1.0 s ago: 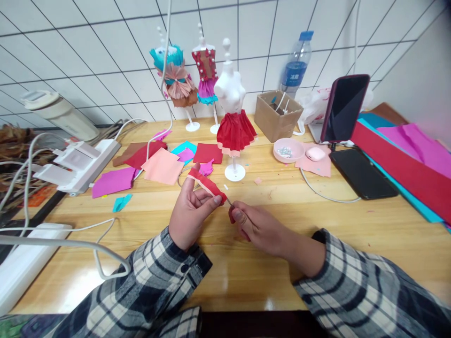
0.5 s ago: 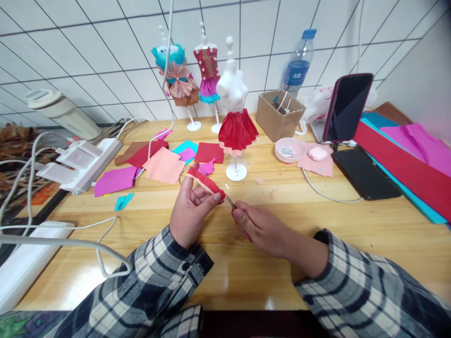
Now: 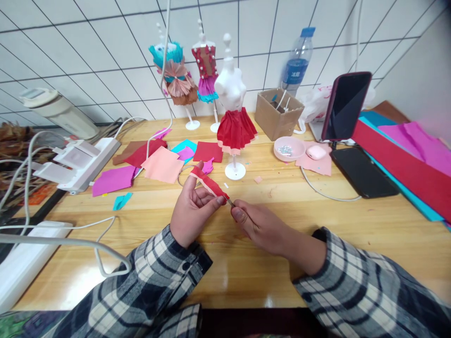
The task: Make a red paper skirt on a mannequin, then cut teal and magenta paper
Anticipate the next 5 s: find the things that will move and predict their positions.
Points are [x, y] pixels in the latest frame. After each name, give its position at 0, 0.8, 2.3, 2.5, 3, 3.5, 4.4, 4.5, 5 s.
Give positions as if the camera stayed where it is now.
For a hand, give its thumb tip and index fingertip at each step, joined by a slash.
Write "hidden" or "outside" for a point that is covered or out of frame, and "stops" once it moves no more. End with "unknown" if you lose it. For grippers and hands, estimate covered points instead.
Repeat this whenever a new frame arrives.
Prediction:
right hand: [231, 210]/[240, 224] [232, 208]/[242, 223] [231, 209]/[240, 225] [231, 211]/[240, 226] [232, 209]/[230, 219] [231, 209]/[236, 224] [231, 210]/[241, 227] stops

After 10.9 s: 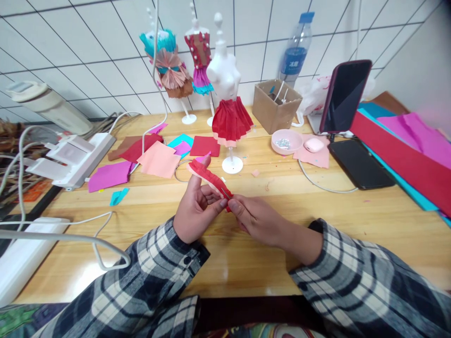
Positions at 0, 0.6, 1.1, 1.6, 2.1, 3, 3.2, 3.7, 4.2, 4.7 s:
left hand: [232, 201]/[208, 157] [232, 200]/[208, 159] [221, 192]/[202, 157] [224, 191]/[201, 157] [221, 190]/[197, 157] [216, 186]/[192, 155] [216, 187]/[192, 156] [216, 186]/[192, 155] [220, 190]/[196, 156] [217, 187]/[192, 155]

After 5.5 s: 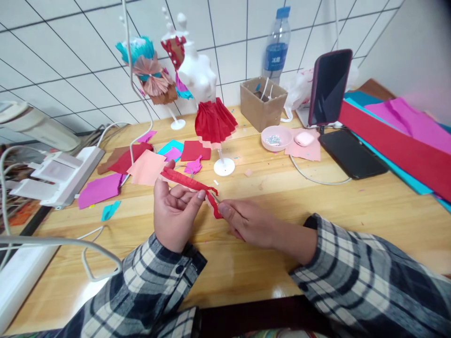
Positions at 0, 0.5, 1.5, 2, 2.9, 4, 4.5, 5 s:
red and pink paper strip: [196, 186] [197, 187] [199, 186] [205, 189] [208, 189] stops
left hand: [206, 193]/[173, 163] [209, 194]/[175, 164] [208, 193]/[180, 162] [212, 197]/[192, 164] [215, 199]/[196, 165] [212, 196]/[189, 164] [215, 200]/[194, 165] [215, 200]/[196, 165]
right hand: [217, 206]/[219, 223] [214, 208]/[221, 225] [217, 205]/[220, 222] [217, 207]/[221, 222] [217, 208]/[226, 219] [217, 205]/[230, 225] stops

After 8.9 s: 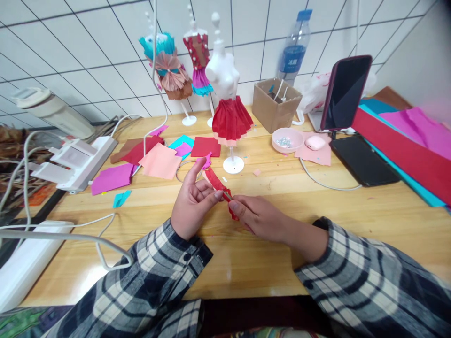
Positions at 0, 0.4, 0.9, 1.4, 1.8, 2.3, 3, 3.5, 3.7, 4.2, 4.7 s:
left hand: [223, 192]/[205, 159] [231, 197]/[209, 160] [231, 199]/[212, 161] [227, 195]/[209, 160] [227, 194]/[204, 159] [222, 195]/[212, 164] [226, 194]/[208, 163] stops
right hand: [227, 204]/[237, 219] [228, 203]/[236, 218] [227, 202]/[236, 218] [227, 203]/[235, 218] [228, 200]/[233, 217] [228, 201]/[235, 218] [226, 202]/[230, 217] [227, 199]/[229, 215] stops

